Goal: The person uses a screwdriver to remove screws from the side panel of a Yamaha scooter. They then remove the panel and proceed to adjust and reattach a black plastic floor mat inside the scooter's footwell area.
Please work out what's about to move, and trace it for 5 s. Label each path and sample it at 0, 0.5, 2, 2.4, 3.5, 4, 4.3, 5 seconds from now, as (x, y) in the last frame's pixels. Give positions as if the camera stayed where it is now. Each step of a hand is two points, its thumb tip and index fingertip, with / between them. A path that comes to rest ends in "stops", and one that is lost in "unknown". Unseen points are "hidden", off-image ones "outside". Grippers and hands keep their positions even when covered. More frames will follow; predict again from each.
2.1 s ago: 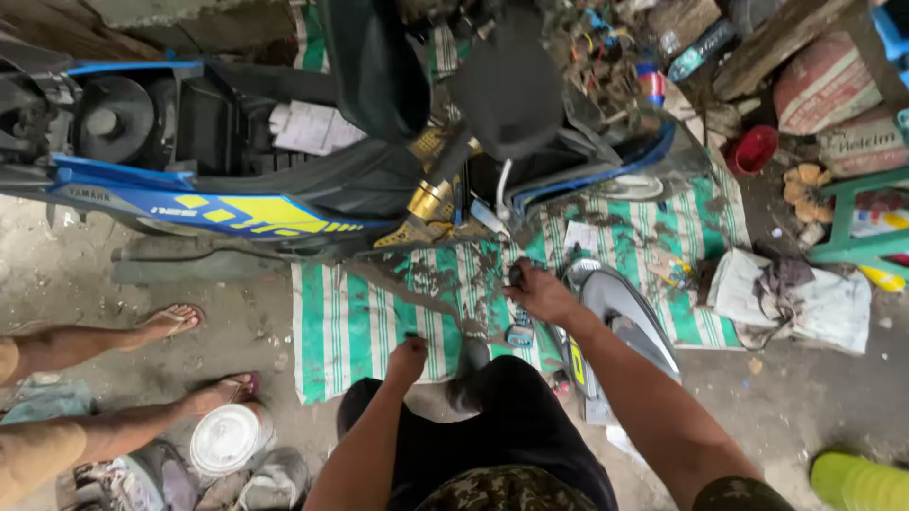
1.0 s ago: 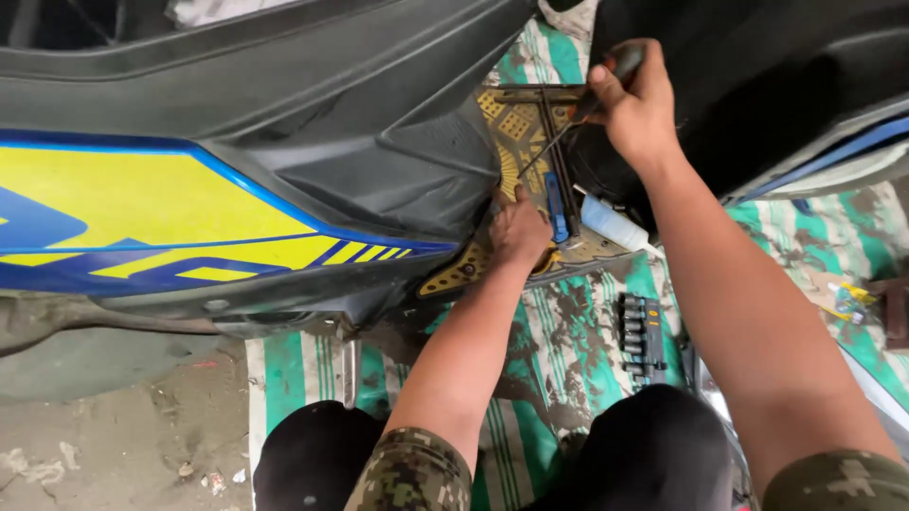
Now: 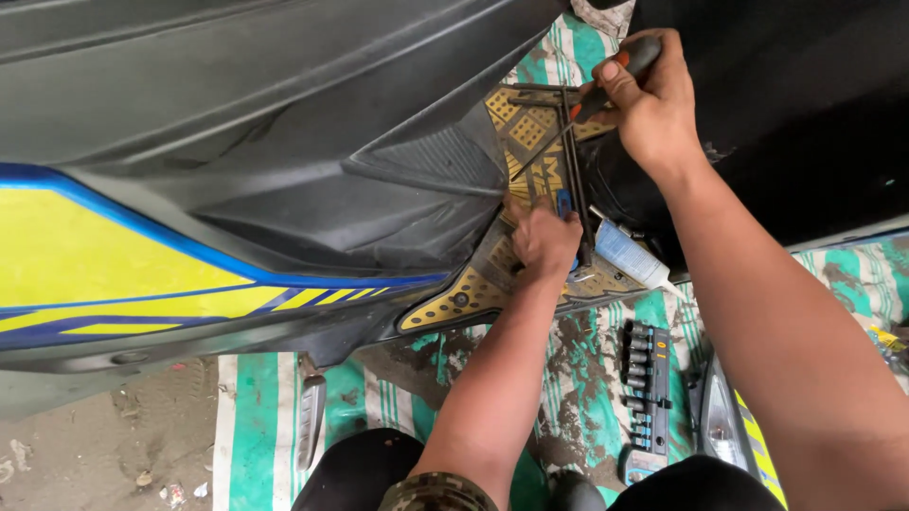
screwdriver with black and orange handle: (584, 108) (577, 116) (567, 116) (576, 125) (574, 127) (568, 122) (577, 128) (574, 120)
left hand: (572, 214)/(549, 204) (579, 223)/(566, 219) stops
right hand: (605, 64)/(625, 52) (594, 74)/(614, 63) (580, 78)/(589, 96) (579, 106)/(608, 114) (620, 113)/(582, 113) (591, 106)/(587, 67) (600, 77)/(603, 42) (587, 65)/(596, 66)

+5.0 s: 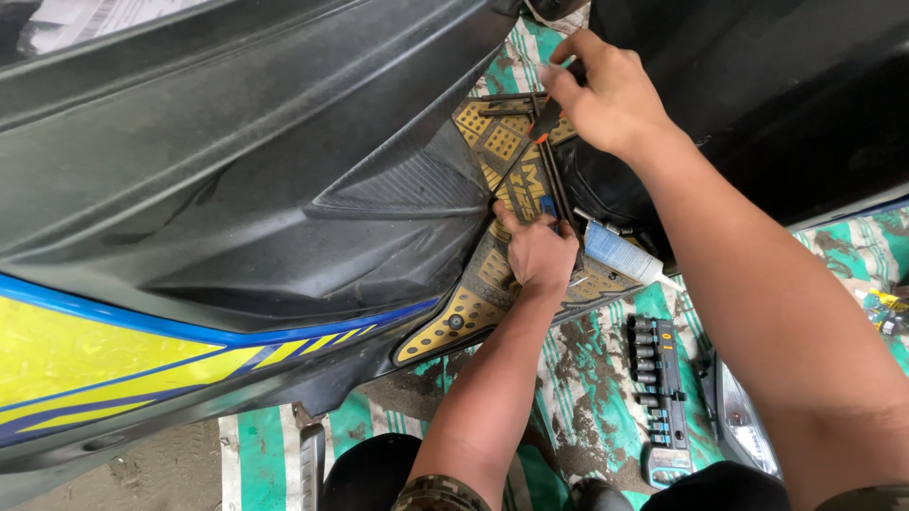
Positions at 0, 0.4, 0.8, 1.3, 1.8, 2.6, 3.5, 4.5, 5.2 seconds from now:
screwdriver with black and orange handle: (541, 128) (536, 131) (536, 133) (533, 129) (535, 133) (587, 114) (530, 160) (515, 137) (515, 137)
left hand: (562, 225)/(555, 227) (562, 225)/(555, 228) (562, 225)/(554, 226) (560, 225)/(555, 226) (561, 225)/(554, 226) (559, 226)/(554, 228) (568, 219)/(554, 212) (569, 226)/(561, 222) (532, 228)/(548, 213)
right hand: (546, 71)/(555, 71) (567, 102)/(546, 60) (547, 78)/(551, 77) (565, 109)/(543, 70) (556, 94)/(536, 61) (596, 102)/(599, 99) (517, 180)/(518, 174) (497, 197)/(506, 185) (584, 247)/(575, 241)

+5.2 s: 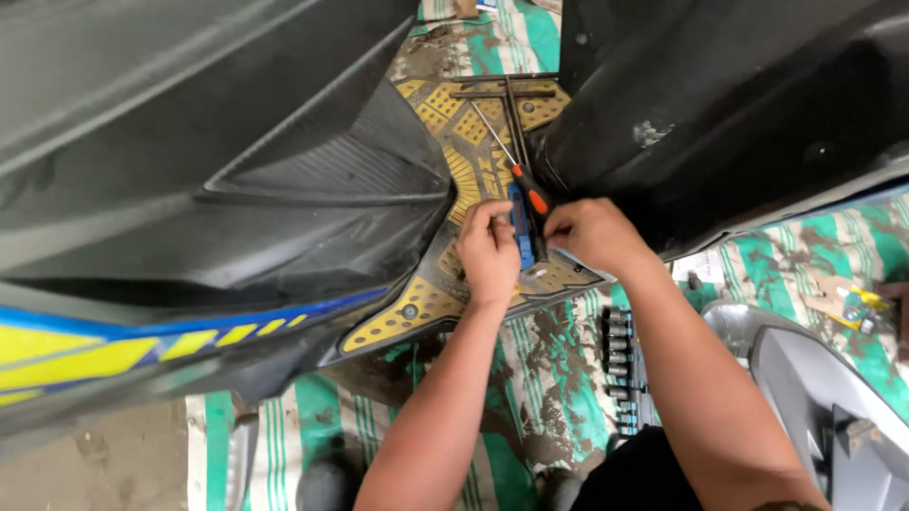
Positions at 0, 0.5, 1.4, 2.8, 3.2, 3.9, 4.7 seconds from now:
screwdriver with black and orange handle: (520, 175) (519, 180) (634, 350) hidden hidden hidden hidden
left hand: (493, 220)/(508, 205) (509, 291)/(519, 278) outside unknown
right hand: (548, 240)/(540, 233) (528, 206)/(537, 186) (708, 347)/(698, 365) unknown

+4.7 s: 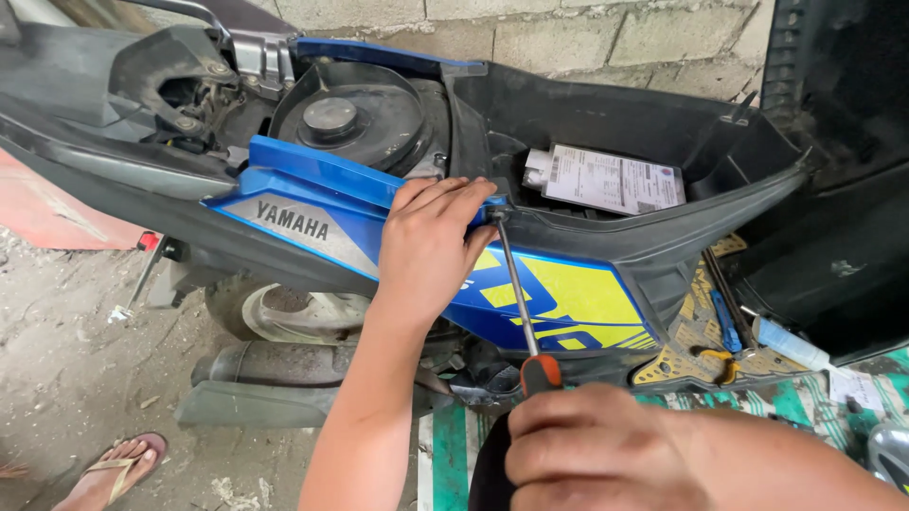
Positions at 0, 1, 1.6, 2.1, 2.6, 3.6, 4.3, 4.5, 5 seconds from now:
screwdriver with black and orange handle: (538, 368) (530, 381) (543, 385) (537, 390) (536, 391) (543, 393) (544, 428) (554, 416) (551, 420)
right hand: (574, 488)/(568, 488) outside outside outside outside outside outside outside outside

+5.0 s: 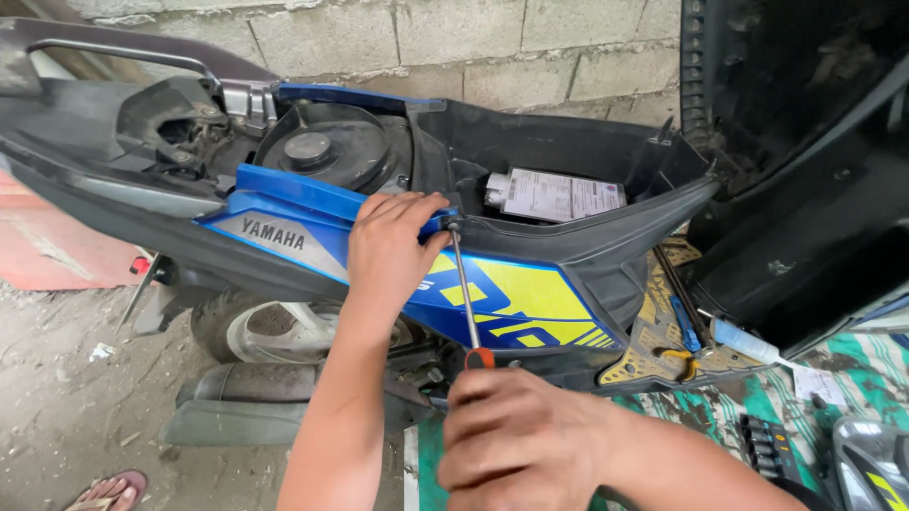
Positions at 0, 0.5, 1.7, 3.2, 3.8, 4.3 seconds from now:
screwdriver with black and orange handle: (479, 358) (494, 353) (530, 336) (769, 453) (773, 454) hidden
left hand: (445, 236)/(445, 204) (442, 240)/(440, 206) (451, 234)/(452, 228) (444, 225)/(431, 237) (398, 223)/(402, 239) (440, 203)/(438, 190)
right hand: outside/(454, 498) (511, 419)/(483, 434) (551, 421)/(543, 429) (838, 469)/(846, 465) (839, 470)/(844, 467) unknown

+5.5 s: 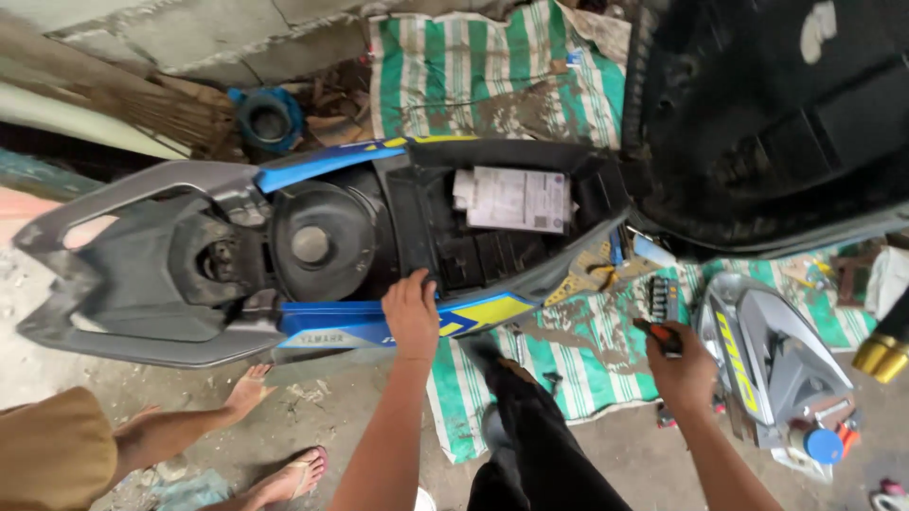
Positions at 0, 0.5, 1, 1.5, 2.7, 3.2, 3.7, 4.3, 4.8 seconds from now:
screwdriver with black and orange handle: (650, 328) (500, 65) (391, 56) (393, 60) (385, 51) (400, 56) (385, 53) (382, 50) (382, 59)
left hand: (433, 281)/(428, 271) (397, 151)/(413, 156) (401, 124)/(410, 127) (405, 131)/(408, 133) (408, 127)/(413, 129) (411, 129)/(407, 136) (407, 124)/(408, 131) (405, 118)/(409, 127) (410, 121)/(417, 127)
right hand: (648, 337)/(663, 325) (519, 6)/(521, 1) (373, 6)/(377, 11) (375, 15)/(378, 21) (360, 9)/(368, 11) (386, 15)/(382, 6) outside/(369, 9) outside/(371, 17) (378, 34)/(374, 44)

